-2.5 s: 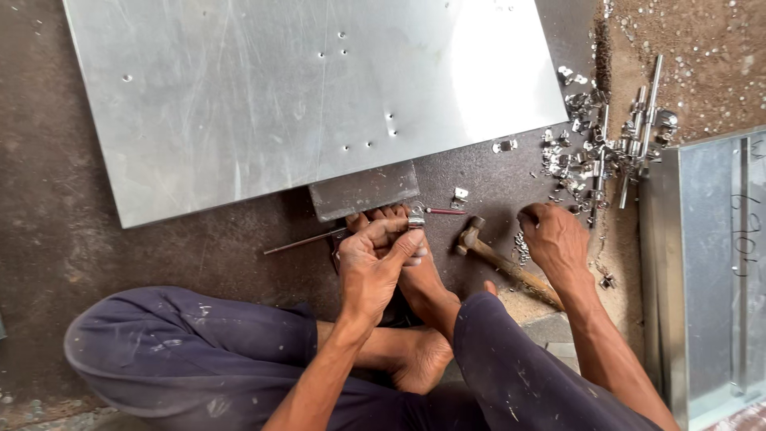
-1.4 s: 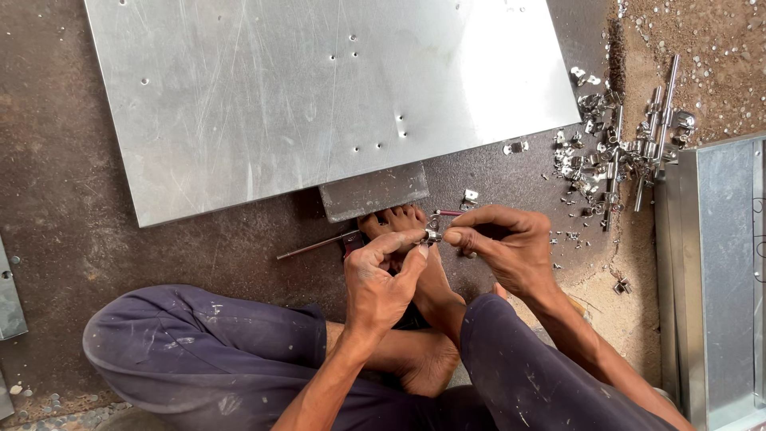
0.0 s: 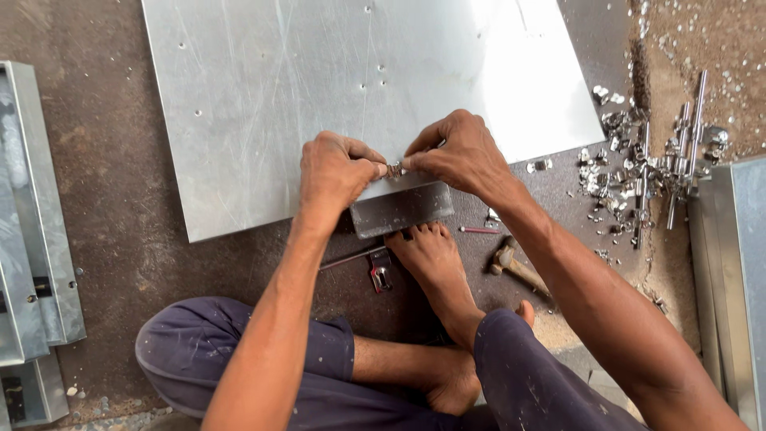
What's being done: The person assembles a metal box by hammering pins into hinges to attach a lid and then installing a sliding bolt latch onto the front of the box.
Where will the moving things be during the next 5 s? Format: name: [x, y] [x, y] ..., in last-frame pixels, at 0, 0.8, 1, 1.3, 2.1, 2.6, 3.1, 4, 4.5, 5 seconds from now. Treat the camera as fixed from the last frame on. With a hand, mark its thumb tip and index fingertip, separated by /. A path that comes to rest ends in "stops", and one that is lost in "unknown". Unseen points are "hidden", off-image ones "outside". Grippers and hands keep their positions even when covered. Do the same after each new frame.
galvanized sheet metal lid: [365, 78] [363, 86] [374, 74] [351, 62] [323, 39] [316, 45] [282, 21] [294, 40] [297, 56] [299, 46]
rectangular steel anvil block: [401, 210] [401, 210] [401, 210] [401, 210] [401, 210] [394, 197] [388, 185] [400, 130] stops
left hand: [380, 165]/[379, 159] [256, 218]/[264, 216] [230, 216]/[236, 212] [178, 222]/[188, 201] [288, 166]/[292, 165] [378, 135]/[375, 161] [337, 105]/[342, 106] [348, 130]/[343, 130] [369, 180]/[359, 184] [372, 174]/[363, 178]
right hand: [409, 162]/[413, 153] [383, 210]/[380, 163] [379, 210]/[374, 165] [396, 186]/[392, 159] [435, 130]/[406, 135] [453, 124]/[393, 134] [386, 218]/[406, 137] [457, 93]/[451, 93] [461, 141]/[463, 143] [463, 135]/[465, 141]

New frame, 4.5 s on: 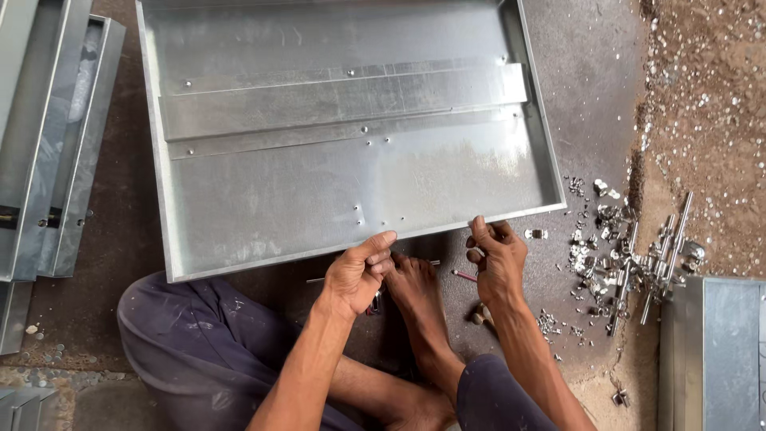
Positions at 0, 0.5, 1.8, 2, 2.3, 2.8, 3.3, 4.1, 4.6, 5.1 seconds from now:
galvanized sheet metal lid: [353, 120] [357, 111] [362, 24] [355, 20] [355, 20] [379, 74] [376, 132] [361, 148] [360, 135] [359, 141]
wooden-handled hammer: [486, 318] [486, 318] [486, 318] [486, 318] [486, 318] [486, 318] [486, 318] [486, 318] [525, 345] [464, 273]
left hand: [389, 237]/[378, 238] [392, 232]/[383, 234] outside outside outside [388, 83]/[400, 96] [386, 226]/[392, 227] [381, 251]/[383, 243] [390, 252]/[383, 236] [389, 257]/[381, 241]
right hand: [478, 221]/[478, 223] [481, 217]/[481, 221] [455, 47]/[460, 35] [442, 17]/[452, 0] [444, 23]/[453, 12] [448, 133]/[453, 119] [458, 219]/[440, 227] [486, 298]/[497, 286] [546, 379]/[552, 363] [496, 324]/[489, 323]

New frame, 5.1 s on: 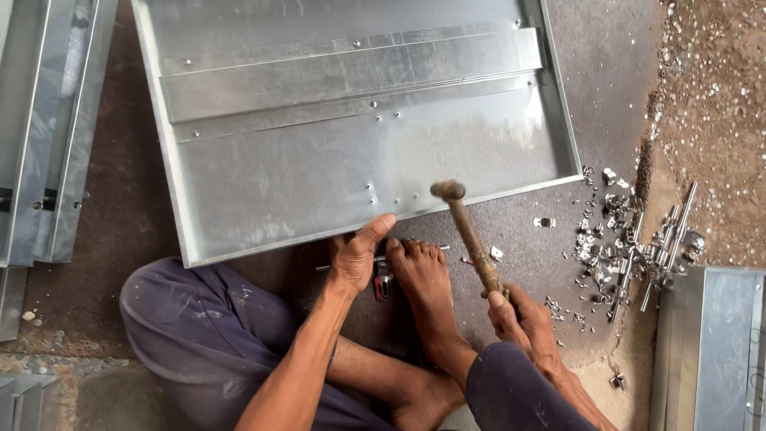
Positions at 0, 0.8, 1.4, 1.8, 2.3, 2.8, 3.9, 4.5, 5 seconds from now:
galvanized sheet metal lid: [359, 98] [372, 108] [376, 98] [370, 80] [396, 84] [398, 86] [416, 91] stops
wooden-handled hammer: [475, 249] [469, 258] [578, 117] [527, 124] [477, 236] [588, 325] [570, 251] stops
left hand: [389, 226]/[380, 209] [387, 227]/[379, 210] [362, 200]/[371, 204] [412, 200]/[403, 197] [401, 210]/[390, 194] [396, 216]/[385, 195] [476, 254]/[481, 246] [480, 263]/[480, 255] [477, 264]/[478, 254]
right hand: [496, 297]/[489, 296] [502, 300]/[500, 302] [501, 203]/[525, 185] [487, 190]/[504, 194] [497, 281]/[491, 293] [497, 293]/[494, 297] [592, 278]/[596, 276] [563, 277]/[563, 273] [489, 280]/[494, 260]

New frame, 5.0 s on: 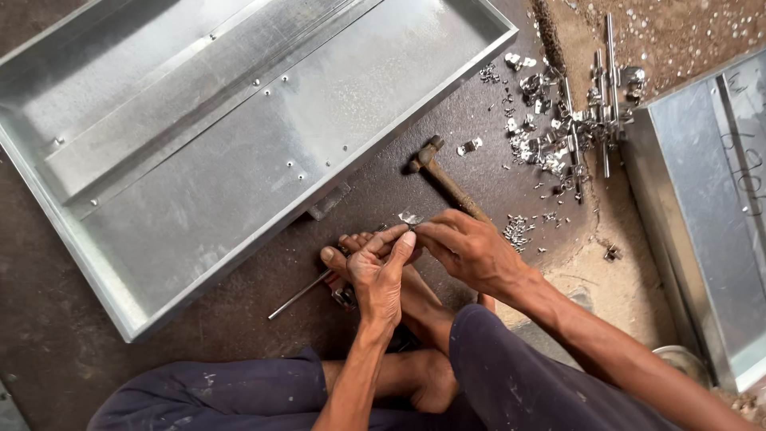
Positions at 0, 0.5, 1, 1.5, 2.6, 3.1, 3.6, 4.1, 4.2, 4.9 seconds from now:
galvanized sheet metal lid: [233, 114] [233, 114] [233, 114] [197, 5] [256, 56] [285, 96] [279, 96] [280, 109] [271, 113] [277, 99]
wooden-handled hammer: [455, 192] [455, 192] [455, 192] [455, 192] [455, 192] [455, 192] [461, 195] [464, 197] [478, 198] [408, 211]
small U-shaped bolt guide bracket: hidden hidden hidden outside [347, 67] hidden hidden hidden hidden hidden
small steel latch staple plate: [408, 220] [414, 238] [386, 240] [262, 64] [272, 128] hidden hidden hidden hidden hidden
left hand: [407, 238]/[406, 227] [412, 248]/[413, 240] [319, 226]/[297, 205] outside [237, 112]/[191, 69] [307, 231]/[313, 215] [314, 220]/[305, 197] [337, 238]/[323, 213] [340, 237]/[325, 215] [335, 229]/[329, 215]
right hand: [426, 247]/[420, 227] [426, 242]/[417, 233] [401, 240]/[389, 222] [302, 94]/[300, 64] [354, 112]/[303, 89] [358, 180]/[372, 186] [390, 173]/[400, 159] [478, 224]/[490, 208] [498, 226]/[507, 215] [457, 253]/[450, 234]

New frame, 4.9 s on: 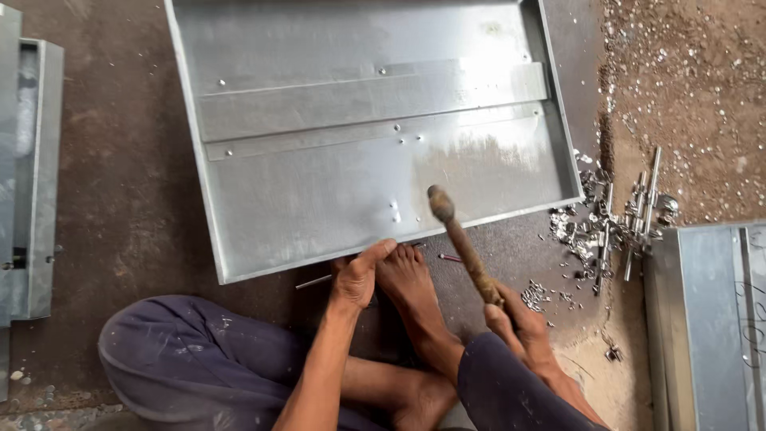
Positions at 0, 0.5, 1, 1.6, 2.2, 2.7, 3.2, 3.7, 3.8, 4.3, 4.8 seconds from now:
galvanized sheet metal lid: [381, 126] [385, 121] [388, 131] [426, 141] [409, 112] [398, 125] [379, 112] [387, 106] [384, 101] [391, 112] [392, 109]
wooden-handled hammer: [469, 257] [533, 245] [454, 264] [551, 278] [551, 278] [551, 278] [497, 285] [432, 238] [514, 242] [456, 254] [477, 241]
rectangular steel anvil block: hidden hidden hidden hidden [407, 237] [370, 242] stops
left hand: [390, 249]/[387, 235] [389, 246]/[376, 232] [382, 255]/[373, 232] [400, 233]/[403, 232] [381, 202]/[370, 207] [211, 202]/[199, 210] [268, 211]/[233, 221] [271, 201]/[238, 206] [269, 202]/[238, 206] [276, 208]/[245, 217] [288, 226]/[317, 174]
right hand: [493, 310]/[488, 292] [496, 297]/[491, 303] [481, 308]/[478, 320] [467, 250]/[474, 225] [411, 232]/[418, 211] [491, 246]/[507, 221] [520, 331]/[520, 307] [469, 285]/[464, 295] [496, 286]/[487, 292] [486, 295]/[486, 313] [497, 271]/[507, 258]

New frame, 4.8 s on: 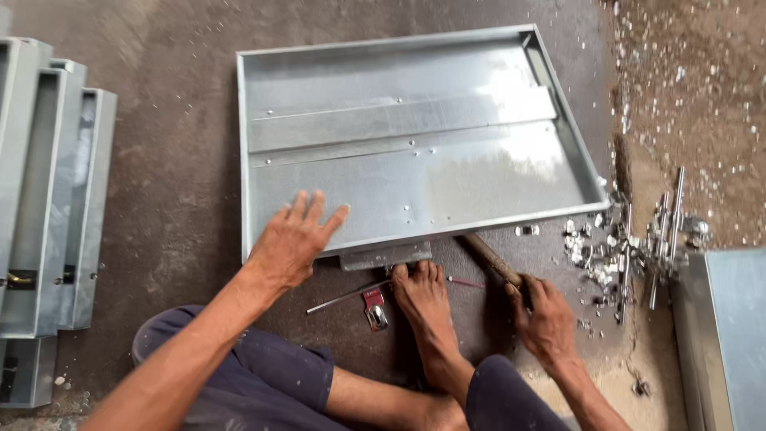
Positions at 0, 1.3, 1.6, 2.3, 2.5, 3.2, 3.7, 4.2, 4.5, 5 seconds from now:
galvanized sheet metal lid: [407, 138] [448, 126] [435, 185] [405, 193] stops
small U-shaped bolt guide bracket: hidden [333, 89] [334, 164] [310, 199] stops
small steel latch staple plate: hidden [349, 110] [343, 191] [318, 230] [318, 230] [318, 230] [318, 230] hidden hidden hidden
sliding bolt rod with hasp: [365, 290] [373, 311] [352, 296] [380, 264] [384, 260] [398, 213] [365, 191] [371, 194] [364, 196] [362, 192]
left hand: [311, 245]/[338, 197] [386, 309]/[388, 298] [355, 306]/[358, 288] [412, 273]/[414, 254] [412, 264]/[414, 248] [427, 221]/[429, 216] [393, 188]/[396, 183] [391, 196]/[386, 189] [389, 194]/[384, 188] [385, 193]/[386, 180]
right hand: [515, 293]/[525, 281] [523, 237]/[514, 245] [504, 315]/[496, 320] [587, 283]/[590, 285] [599, 277]/[601, 284] [564, 207]/[565, 203] [571, 203]/[574, 205] [420, 173]/[418, 169] [391, 177]/[391, 177] [399, 159]/[399, 157]

